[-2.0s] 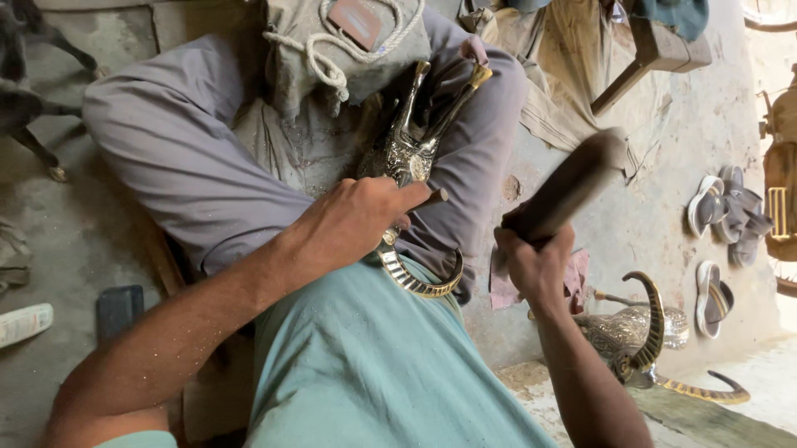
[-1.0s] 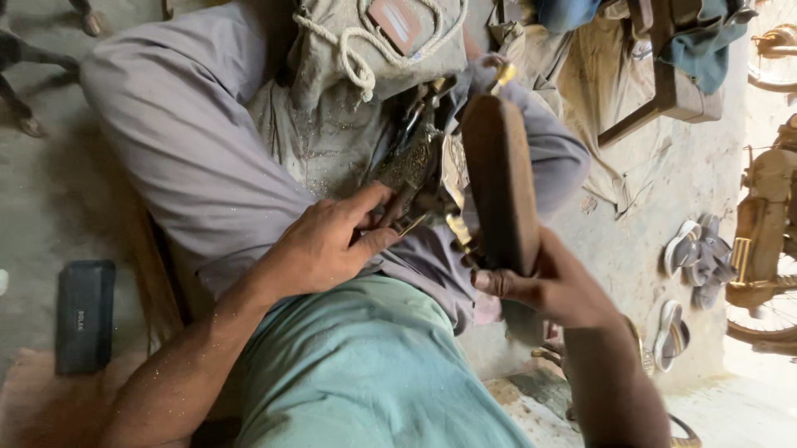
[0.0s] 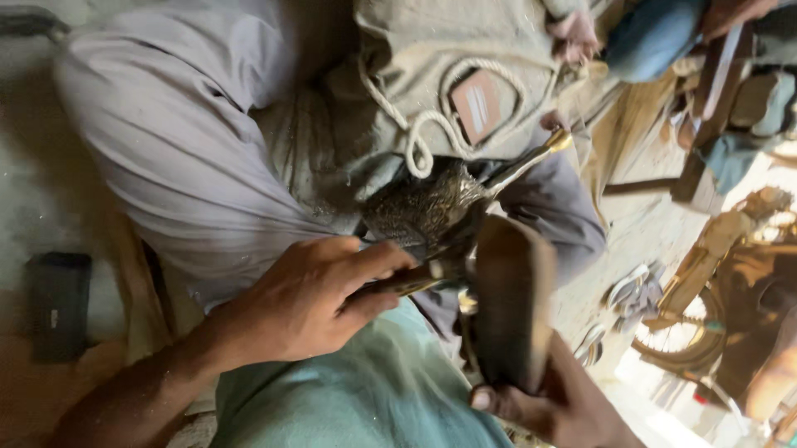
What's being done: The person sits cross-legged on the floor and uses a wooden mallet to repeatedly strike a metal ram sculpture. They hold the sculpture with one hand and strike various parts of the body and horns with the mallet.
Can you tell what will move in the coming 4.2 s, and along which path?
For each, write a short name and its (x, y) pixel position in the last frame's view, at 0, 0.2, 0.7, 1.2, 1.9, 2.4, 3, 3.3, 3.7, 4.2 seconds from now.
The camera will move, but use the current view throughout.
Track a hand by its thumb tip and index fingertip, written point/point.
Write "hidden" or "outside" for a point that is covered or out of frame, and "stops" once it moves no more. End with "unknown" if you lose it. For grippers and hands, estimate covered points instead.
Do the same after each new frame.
engraved metal ram sculpture: (426, 209) (456, 216) (630, 340) (531, 216) (563, 180) (625, 194) (479, 199) (492, 184) (489, 185) (505, 183)
wooden mallet: (511, 317) (604, 354) (605, 365) (546, 257) (535, 241) (582, 318) (525, 368) (590, 309) (567, 213) hidden
small metal chisel: (401, 281) (488, 283) (499, 284) (520, 219) (509, 193) (441, 278) (362, 301) (372, 305) (376, 303) (598, 247)
left hand: (396, 304)/(411, 259) (460, 313)/(474, 273) (479, 317)/(510, 257) (499, 234)/(492, 210) (506, 201)/(482, 194) (461, 280)/(439, 270) (362, 320)/(368, 290) (391, 320)/(369, 312) (387, 320)/(368, 295) (586, 269)/(541, 238)
right hand: (480, 401)/(481, 328) (501, 407)/(505, 341) (471, 439)/(492, 387) (488, 301)/(476, 242) (492, 283)/(479, 252) (532, 346)/(550, 295) (529, 380)/(495, 342) (563, 343)/(556, 302) (517, 231)/(558, 195) (516, 237)/(494, 202)

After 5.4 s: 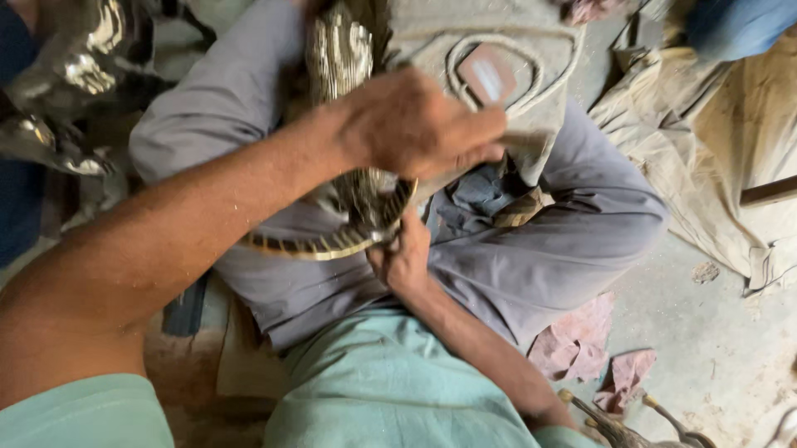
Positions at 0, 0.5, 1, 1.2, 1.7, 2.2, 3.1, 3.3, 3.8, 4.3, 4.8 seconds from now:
engraved metal ram sculpture: (349, 124) (211, 199) (318, 148) stops
wooden mallet: hidden (406, 182) (406, 182) (399, 181) (460, 243) (601, 266) (506, 299) (487, 313) (486, 280) (507, 270) (519, 252)
small metal chisel: (513, 139) (398, 142) (239, 233) (250, 223) (262, 214) (316, 215) hidden hidden hidden hidden hidden
left hand: (502, 155)/(471, 134) (377, 163)/(360, 146) (272, 230)/(256, 227) (287, 226)/(253, 215) (296, 210)/(262, 204) (343, 200)/(323, 201) (317, 219)/(296, 201) (326, 217)/(304, 197) (326, 217)/(308, 201) (324, 211)/(309, 197) (318, 219)/(301, 204)
right hand: (361, 230)/(385, 190) (335, 237)/(336, 195) (411, 177)/(421, 151) (385, 167)/(398, 159) (489, 271)/(508, 215) (490, 190)/(516, 157) (480, 198)/(478, 182) (471, 204)/(464, 187) (472, 199)/(474, 184) (453, 210)/(455, 196) (459, 204)/(449, 190)

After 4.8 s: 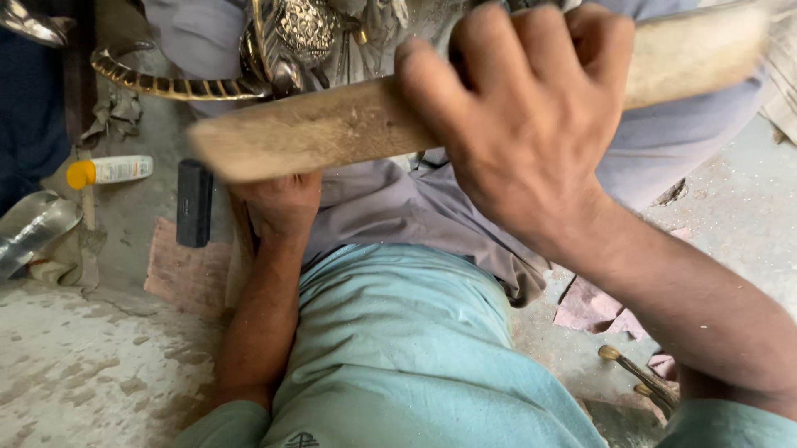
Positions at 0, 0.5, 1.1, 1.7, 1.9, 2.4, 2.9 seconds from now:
wooden mallet: (455, 100) (457, 107) (328, 149) (458, 122) (384, 104) (360, 162) (390, 143)
left hand: (323, 144)/(302, 127) (323, 148)/(299, 127) (327, 148)/(299, 125) (328, 145)/(307, 128) (322, 134)/(299, 121) (340, 141)/(327, 122) (341, 135)/(327, 126)
right hand: (444, 92)/(427, 70) (456, 100)/(439, 75) (441, 110)/(435, 71) (425, 78)/(424, 67) (462, 89)/(432, 56) (440, 90)/(412, 67) (413, 100)/(407, 70)

